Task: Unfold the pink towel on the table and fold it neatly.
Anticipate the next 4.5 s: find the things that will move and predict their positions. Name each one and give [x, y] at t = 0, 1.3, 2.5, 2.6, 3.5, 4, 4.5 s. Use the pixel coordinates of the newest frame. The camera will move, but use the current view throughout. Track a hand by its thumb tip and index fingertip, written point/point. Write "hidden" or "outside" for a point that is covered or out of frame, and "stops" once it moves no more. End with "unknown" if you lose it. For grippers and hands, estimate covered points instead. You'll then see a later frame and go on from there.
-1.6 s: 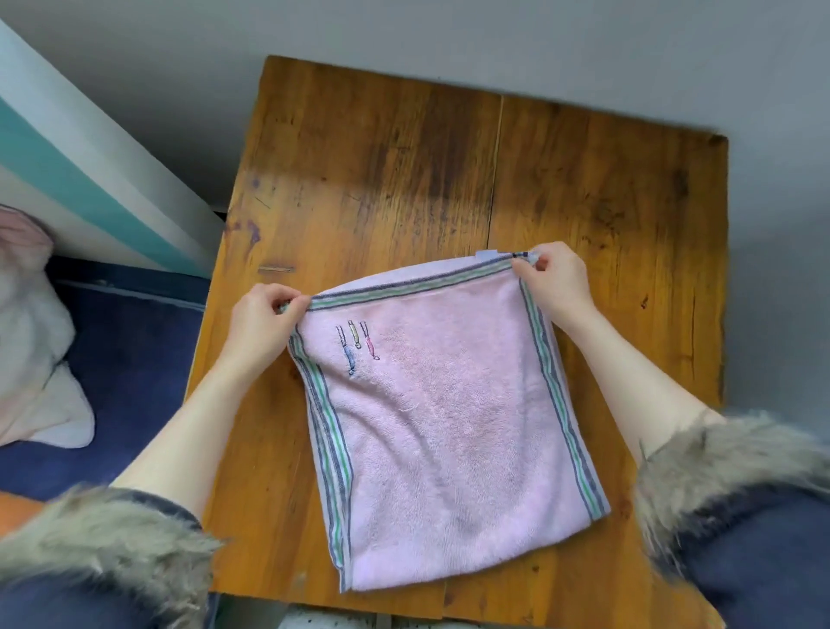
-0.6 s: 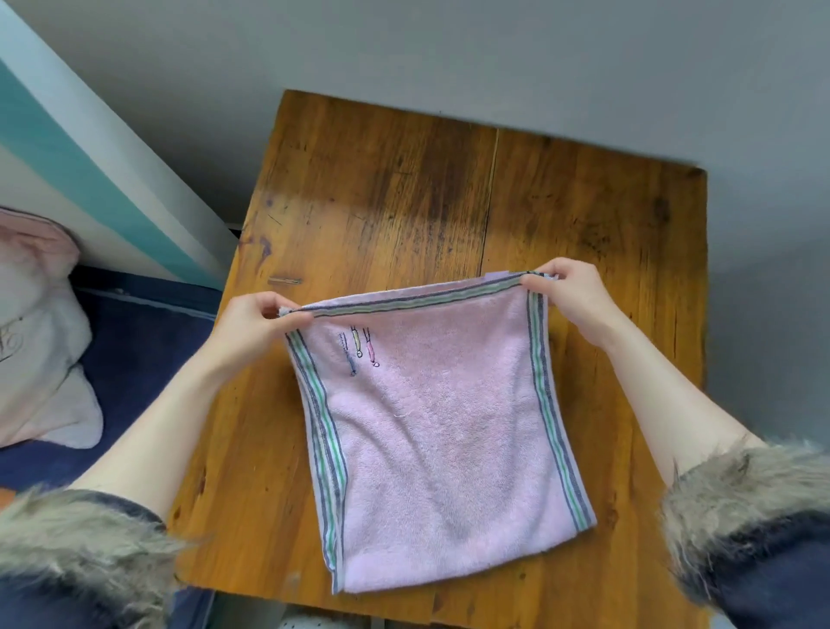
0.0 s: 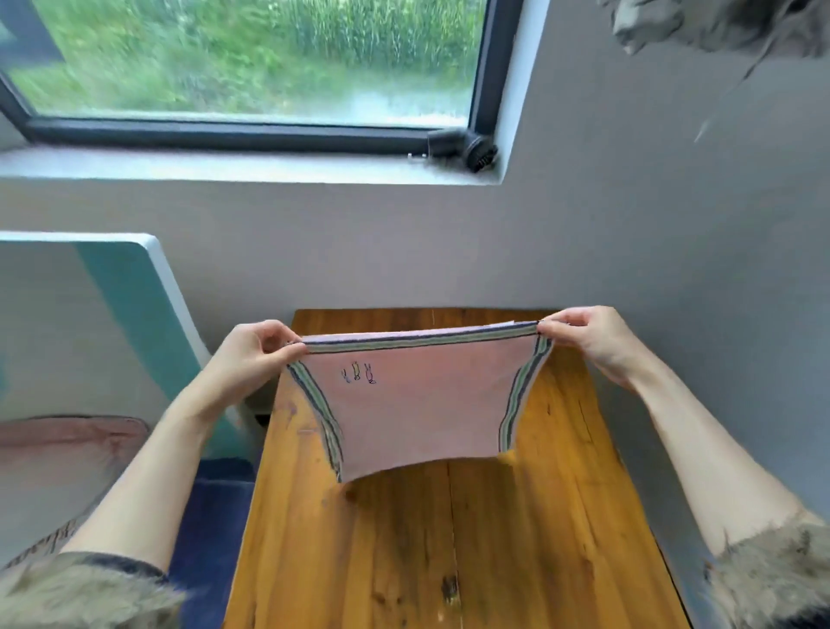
pink towel with striped border: [420, 398] [416, 336] [433, 308] [433, 317] [434, 532] [432, 553] [431, 563]
left hand: [308, 348]/[305, 353] [257, 259]/[262, 257] [304, 244]/[308, 242] [308, 279]/[311, 277] [343, 602]/[336, 616] outside [338, 615]/[345, 612]
right hand: [537, 328]/[535, 329] [568, 241]/[554, 234] [585, 238]/[574, 237] [581, 271]/[572, 269] [555, 603]/[560, 613] outside [514, 600]/[508, 596]

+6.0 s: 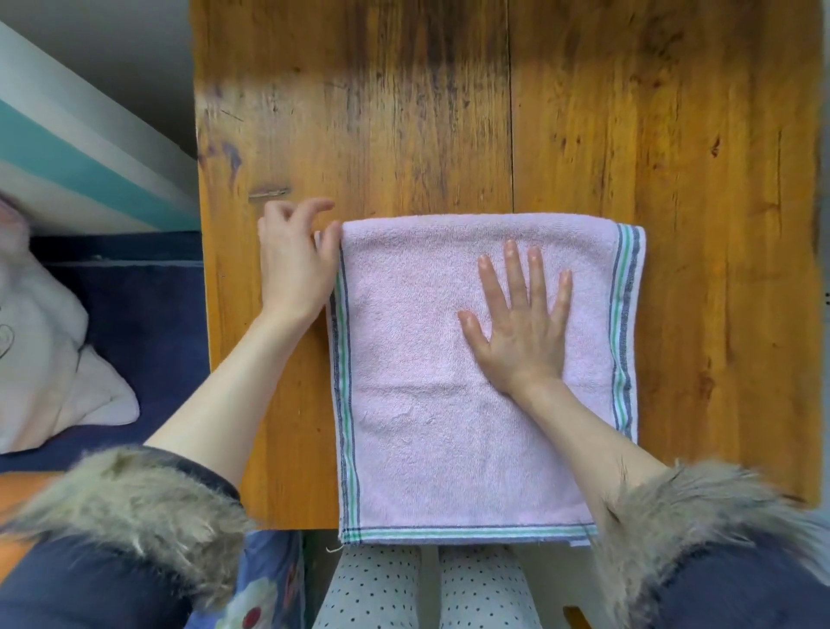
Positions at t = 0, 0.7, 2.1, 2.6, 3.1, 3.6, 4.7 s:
pink towel with striped border: [480, 380] [480, 380] [527, 232] [516, 264] [530, 266] [506, 257] [508, 259]
left hand: [332, 219]/[327, 199] [368, 250]/[370, 212] [335, 228]/[330, 217] [364, 360]/[366, 354] [339, 275]/[335, 275] [356, 354]/[365, 348] [498, 242]/[491, 188]
right hand: [464, 306]/[488, 254] [548, 271]/[543, 243] [765, 190]/[758, 183] [707, 320]/[701, 313] [755, 256]/[746, 249] [676, 323]/[665, 313] [516, 251]/[518, 201]

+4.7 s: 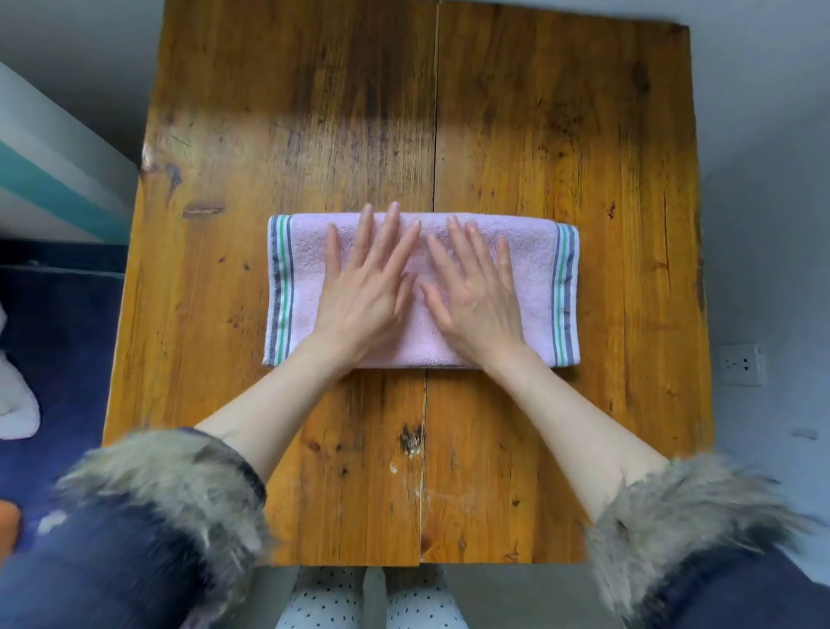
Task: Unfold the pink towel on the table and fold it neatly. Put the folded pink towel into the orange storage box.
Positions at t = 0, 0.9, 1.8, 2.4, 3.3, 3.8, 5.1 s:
pink towel with striped border: [423, 291] [428, 294] [476, 275] [503, 287] [506, 288] [500, 288] outside
left hand: [411, 273]/[409, 224] [292, 272]/[279, 281] [434, 207]/[416, 187] [559, 276]/[549, 254] [517, 281]/[523, 238] [446, 254]/[426, 214] outside
right hand: [428, 283]/[435, 240] [389, 302]/[403, 255] [496, 231]/[484, 216] [589, 299]/[556, 293] [535, 286]/[555, 243] [556, 281]/[593, 254] outside

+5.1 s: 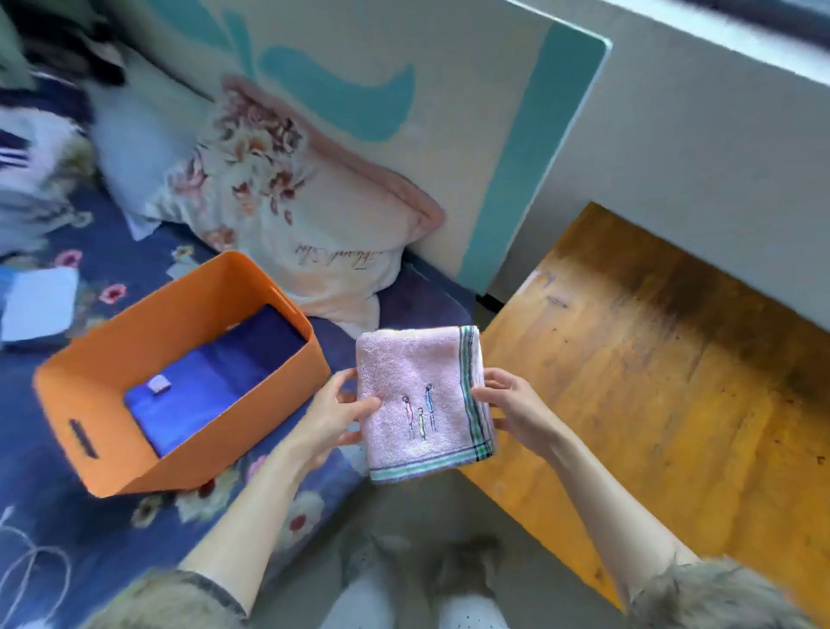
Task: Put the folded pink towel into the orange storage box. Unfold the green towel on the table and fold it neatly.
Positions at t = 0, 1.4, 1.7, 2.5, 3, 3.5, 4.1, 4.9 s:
pink towel with striped border: [423, 402] [253, 349] [246, 342] [248, 343] [248, 343] [248, 343] hidden hidden
left hand: [380, 404]/[371, 374] [228, 361]/[216, 360] [221, 353]/[202, 339] [239, 358]/[226, 333] [228, 312]/[235, 293] [422, 445]/[445, 425] unknown
right hand: [472, 396]/[462, 384] [276, 321]/[279, 320] [262, 325]/[260, 297] [256, 334]/[243, 308] [268, 300]/[281, 272] [522, 539]/[581, 505] unknown

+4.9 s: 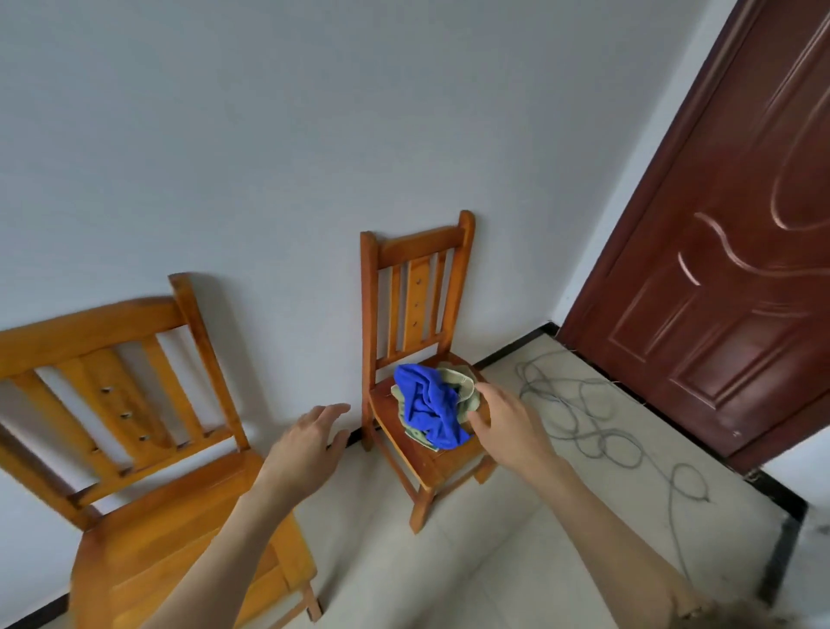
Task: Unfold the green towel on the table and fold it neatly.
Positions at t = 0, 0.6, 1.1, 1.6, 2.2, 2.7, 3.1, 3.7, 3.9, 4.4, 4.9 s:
blue towel: [429, 405] [429, 405] [429, 405] [425, 395] [450, 330] [436, 280] [356, 328] outside hidden hidden hidden
left hand: [349, 423]/[351, 397] [422, 377]/[420, 374] [415, 391]/[414, 391] [412, 393]/[413, 392] [445, 283]/[446, 293] [401, 237]/[409, 236] [286, 279]/[289, 267] unknown
right hand: [470, 406]/[475, 379] [482, 356]/[483, 350] [458, 374]/[457, 374] [439, 388]/[438, 387] [447, 302]/[436, 299] [430, 243]/[437, 239] [327, 268]/[338, 258] outside unknown

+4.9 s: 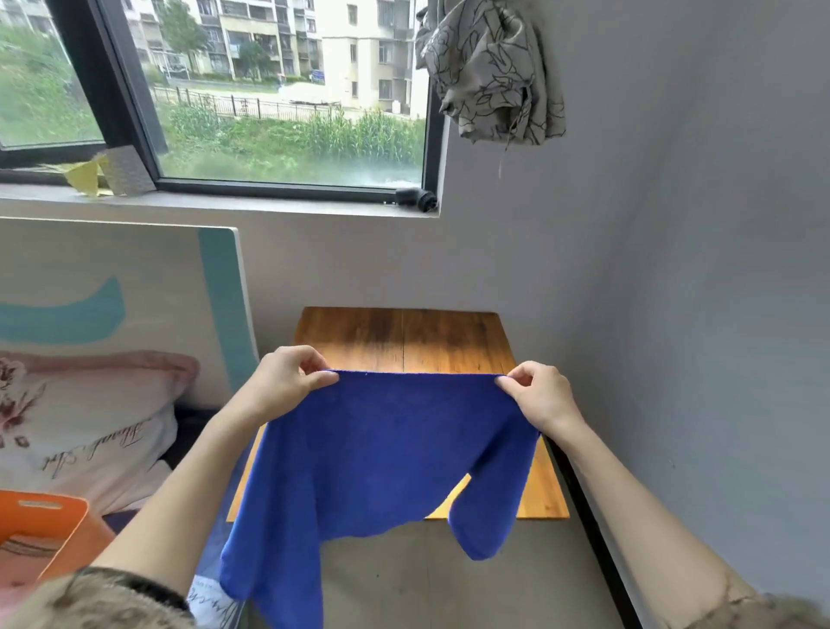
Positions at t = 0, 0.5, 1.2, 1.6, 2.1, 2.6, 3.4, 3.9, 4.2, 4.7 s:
blue towel: [389, 454] [402, 384] [395, 393] [400, 407] [376, 396] [372, 392] [374, 399] [374, 401] stops
left hand: [335, 373]/[328, 377] [349, 335]/[349, 338] [329, 382]/[330, 379] [321, 410]/[313, 411] [273, 396]/[267, 389] [290, 369]/[291, 370] [287, 413]/[289, 395] [281, 451]/[284, 407] [275, 458]/[281, 414] [358, 444]/[362, 418]
right hand: [499, 375]/[502, 385] [461, 331]/[469, 343] [414, 367]/[416, 363] [384, 406]/[390, 394] [376, 410]/[388, 395] [341, 401]/[352, 384] [324, 451]/[338, 412] [344, 447]/[362, 412] [351, 459]/[358, 429] [434, 421]/[441, 418]

